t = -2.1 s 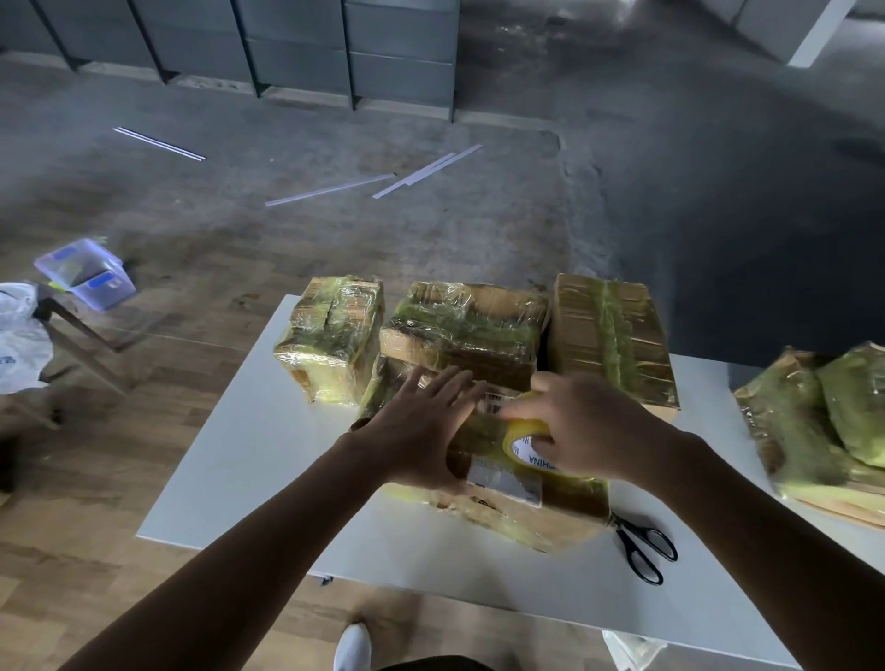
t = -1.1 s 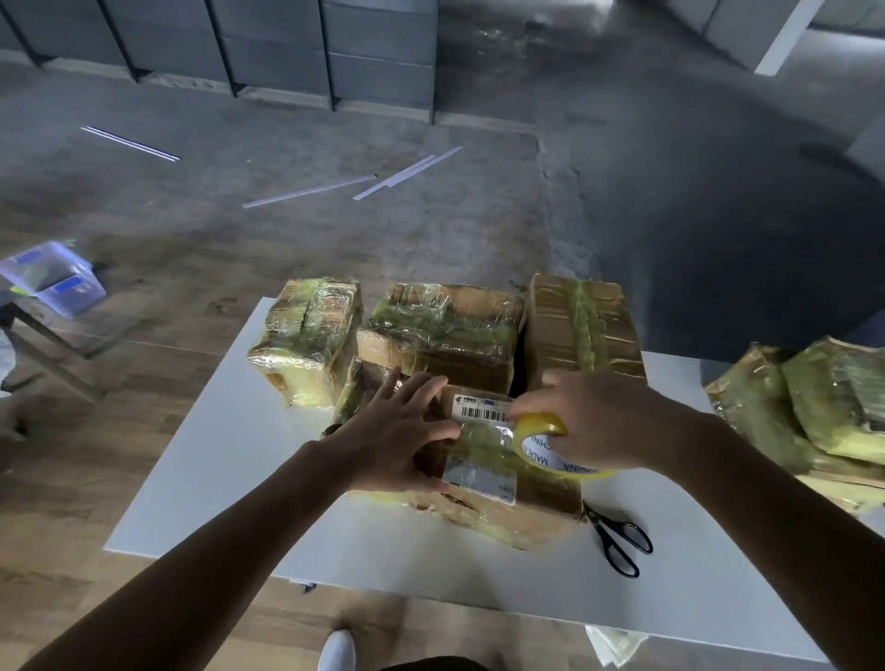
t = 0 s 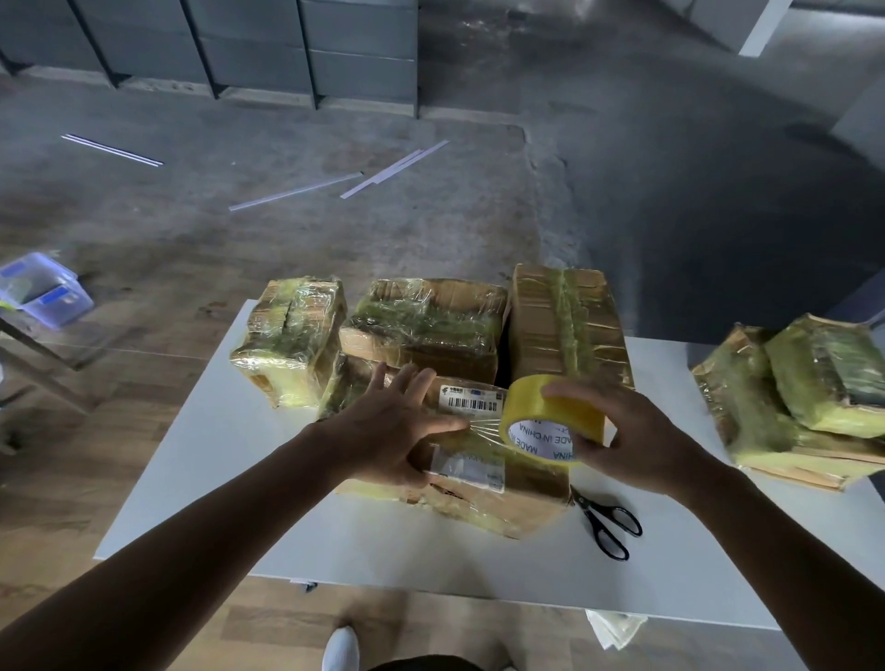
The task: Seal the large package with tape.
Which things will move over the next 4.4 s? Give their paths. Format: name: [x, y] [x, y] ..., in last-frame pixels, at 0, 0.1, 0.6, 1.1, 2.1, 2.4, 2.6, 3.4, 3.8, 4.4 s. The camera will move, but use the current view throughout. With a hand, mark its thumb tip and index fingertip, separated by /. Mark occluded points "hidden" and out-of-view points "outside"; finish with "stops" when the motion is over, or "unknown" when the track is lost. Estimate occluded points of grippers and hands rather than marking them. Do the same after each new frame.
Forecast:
yellow roll of packing tape: [550, 421] [567, 421] [563, 422] [604, 425] [611, 465] [605, 462] [603, 464] [601, 471] stops
left hand: [430, 475]/[469, 412] [427, 479]/[465, 414] [443, 484]/[492, 416] [439, 483]/[502, 416] [503, 498]/[509, 433] [526, 506]/[540, 427] [521, 515]/[529, 439] [432, 500]/[417, 412] [520, 502]/[534, 429] [555, 511]/[571, 422]
right hand: [558, 439]/[537, 390] [580, 436]/[538, 381] [570, 423]/[521, 385] [615, 433]/[574, 394] [601, 461]/[569, 421] [601, 459]/[567, 419] [597, 460]/[564, 419] [592, 467]/[564, 425] stops

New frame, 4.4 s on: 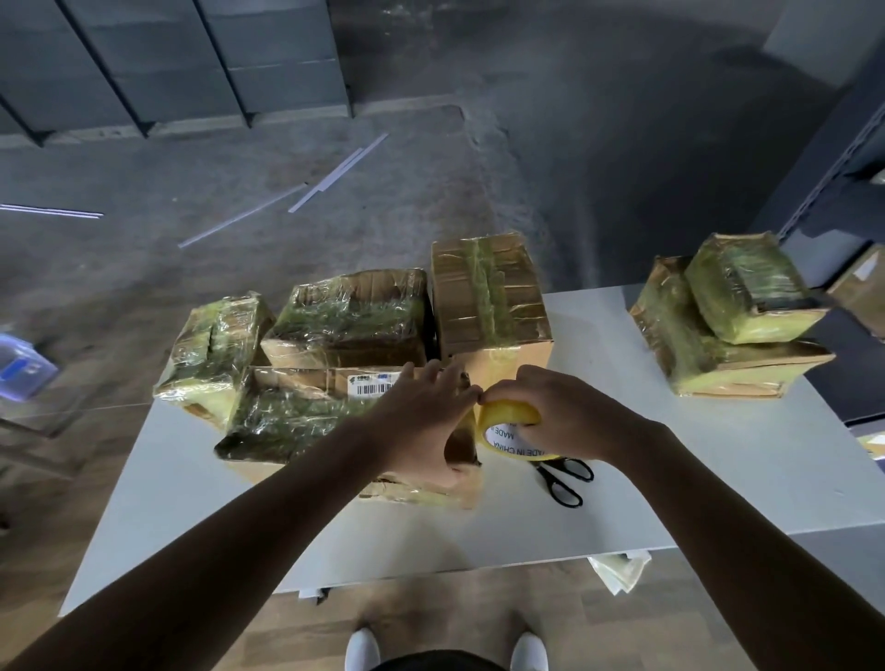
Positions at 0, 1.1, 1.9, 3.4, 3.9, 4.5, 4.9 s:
large cardboard box with barcode label: [353, 434] [328, 406] [296, 420] [276, 417] [330, 422] [430, 466] [442, 456]
yellow roll of packing tape: [516, 430] [433, 357] [369, 361] [437, 412] [419, 360] [347, 395] [432, 408]
left hand: [473, 475]/[481, 386] [275, 422]/[279, 348] [291, 456]/[274, 370] [367, 406]/[386, 350] [342, 423]/[345, 351] [345, 475]/[329, 416] [338, 487]/[327, 421]
right hand: [508, 427]/[478, 393] [436, 347]/[385, 328] [383, 363]/[322, 336] [431, 408]/[395, 381] [422, 358]/[384, 301] [365, 392]/[320, 356] [429, 384]/[376, 366]

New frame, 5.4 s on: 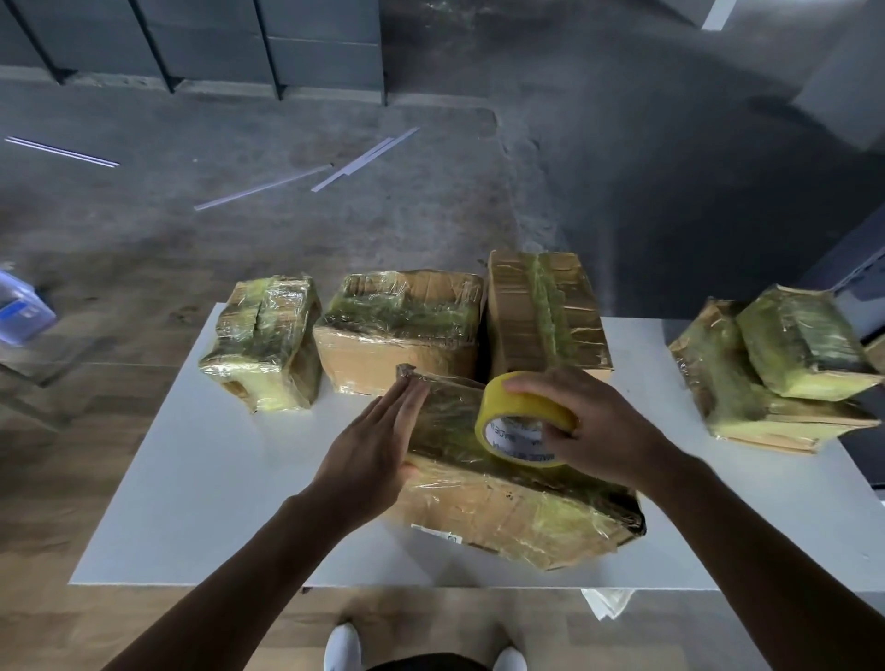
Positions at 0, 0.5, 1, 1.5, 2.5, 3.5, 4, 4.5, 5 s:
large cardboard box with barcode label: [509, 473] [510, 471] [498, 467] [497, 464] [398, 451] [396, 443] [368, 469] [389, 446] [440, 419]
yellow roll of packing tape: [524, 421] [582, 427] [597, 443] [608, 452] [576, 466] [563, 456] [557, 424] [564, 441] [555, 385]
left hand: [406, 470]/[417, 388] [405, 475]/[426, 405] [450, 474]/[472, 412] [515, 470]/[536, 410] [395, 463]/[411, 401] [474, 480]/[529, 402] [443, 474]/[463, 379] [445, 448]/[455, 354] [418, 427]/[403, 323]
right hand: [533, 427]/[499, 386] [567, 450]/[538, 395] [594, 448]/[560, 398] [585, 455]/[555, 406] [570, 465]/[534, 426] [559, 456]/[536, 413] [574, 424]/[535, 371] [583, 441]/[547, 390] [563, 380]/[528, 328]

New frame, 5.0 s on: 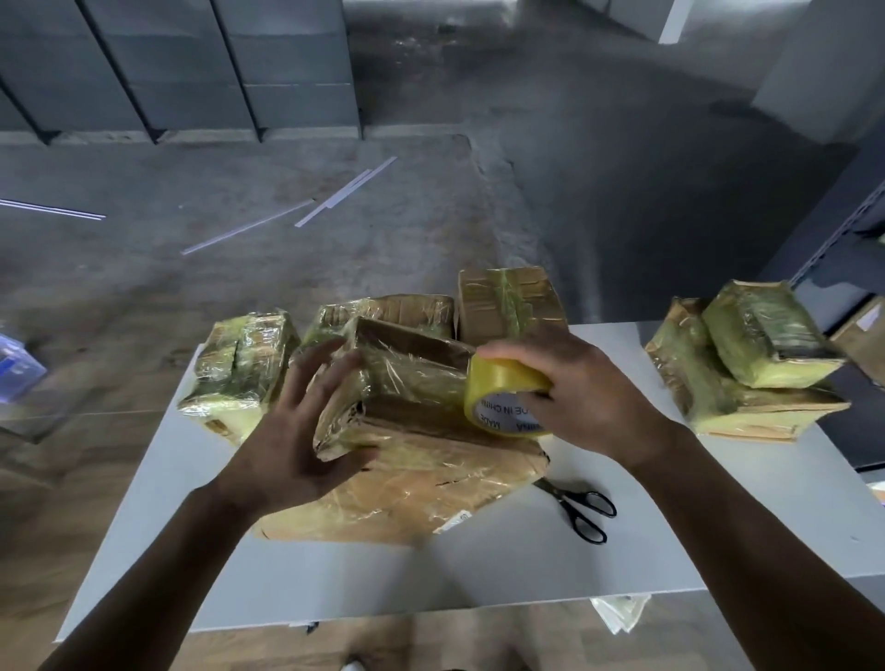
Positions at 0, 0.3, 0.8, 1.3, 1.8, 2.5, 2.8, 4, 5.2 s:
large cardboard box with barcode label: [401, 440] [383, 438] [365, 436] [344, 438] [333, 448] [313, 445] [312, 450] [399, 463] [295, 542]
yellow roll of packing tape: [509, 397] [468, 384] [441, 370] [444, 370] [450, 396] [450, 395] [494, 440] [423, 422] [470, 500]
left hand: [380, 450]/[360, 350] [370, 426]/[361, 352] [330, 449]/[335, 366] [292, 443]/[288, 379] [264, 462]/[260, 396] [367, 473]/[400, 384] [355, 475]/[394, 404] [316, 489]/[338, 412] [317, 427]/[346, 381]
right hand: [518, 391]/[478, 345] [473, 367]/[426, 335] [457, 371]/[419, 337] [464, 377]/[423, 331] [444, 391]/[403, 364] [459, 401]/[426, 357] [485, 443]/[454, 404] [441, 408]/[392, 376] [480, 469]/[421, 466]

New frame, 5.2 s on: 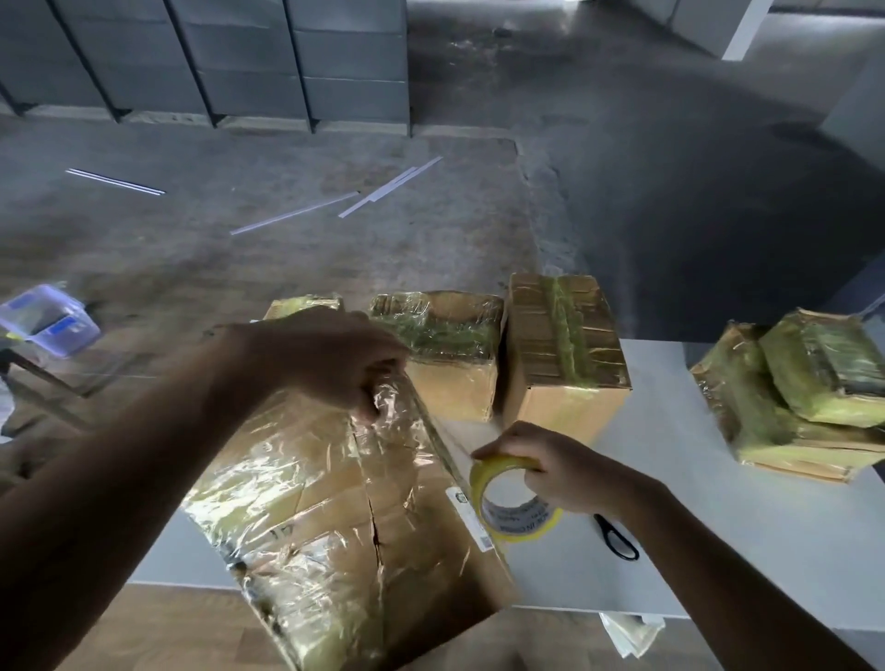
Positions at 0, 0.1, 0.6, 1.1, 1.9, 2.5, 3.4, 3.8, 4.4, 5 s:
large cardboard box with barcode label: [348, 515] [359, 515] [367, 522] [373, 527] [372, 510] stops
yellow roll of packing tape: [516, 497] [507, 512] [511, 545] [506, 535] [517, 518] [510, 509] [516, 508] [510, 510] [522, 514] [527, 513]
black-handled scissors: [611, 534] [611, 534] [611, 534] [611, 534] [611, 534] [614, 496] [597, 506] [547, 484] [526, 480] [506, 470]
left hand: [385, 407]/[412, 366] [402, 405]/[434, 374] unknown
right hand: [526, 468]/[472, 457] [524, 480]/[468, 475] [520, 511]/[482, 503] [522, 513]/[487, 498] [523, 501]/[504, 487] [595, 500]/[583, 488] [590, 532]/[595, 515] [564, 512]/[546, 495] [545, 502]/[566, 492] [515, 480]/[529, 471]

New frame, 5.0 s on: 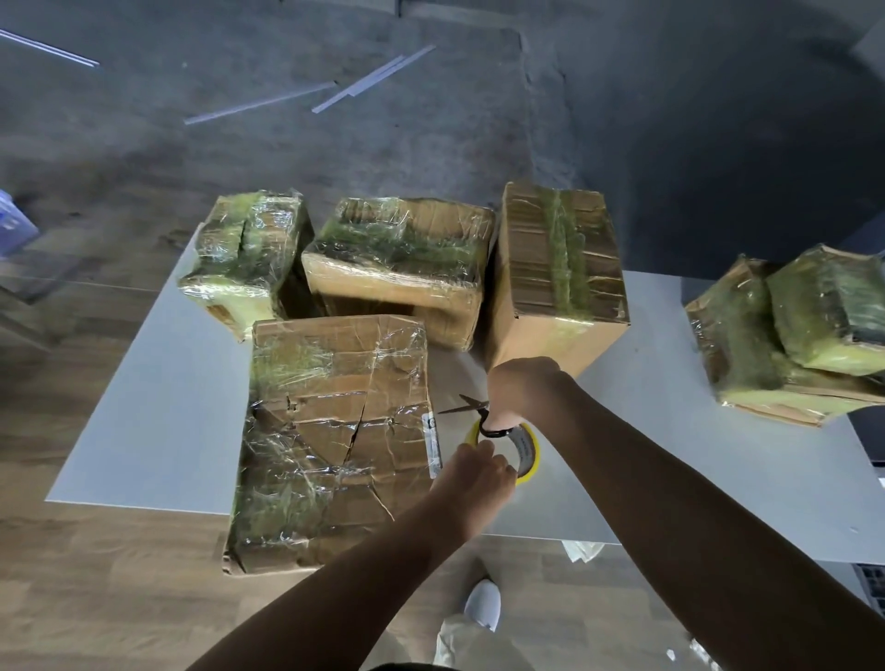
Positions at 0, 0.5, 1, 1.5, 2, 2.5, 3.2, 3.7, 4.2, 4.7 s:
large cardboard box with barcode label: [336, 440] [336, 440] [336, 440] [336, 440] [336, 440] [336, 440] [345, 436] [347, 437] [349, 440] [366, 450]
yellow roll of packing tape: [503, 450] [507, 449] [507, 451] [523, 462] [536, 454] [541, 451] [529, 447] stops
black-handled scissors: [485, 410] [490, 412] [493, 417] [545, 433] [581, 440] [566, 440] stops
left hand: [487, 478]/[488, 480] [493, 473]/[496, 474] [488, 480]/[492, 485] [493, 479]/[494, 489] [506, 482]/[504, 480] [507, 464]/[521, 455] [417, 405]/[413, 384] [414, 418]/[409, 390] [339, 417]/[310, 370] [335, 431]/[325, 389]
right hand: [493, 416]/[510, 408] [501, 420]/[518, 411] [511, 422]/[513, 413] [559, 437]/[571, 437] [581, 450]/[597, 446] [577, 454]/[572, 439] [437, 343]/[440, 335] [421, 399]/[412, 429] [389, 389]/[407, 398] [392, 382]/[417, 379]

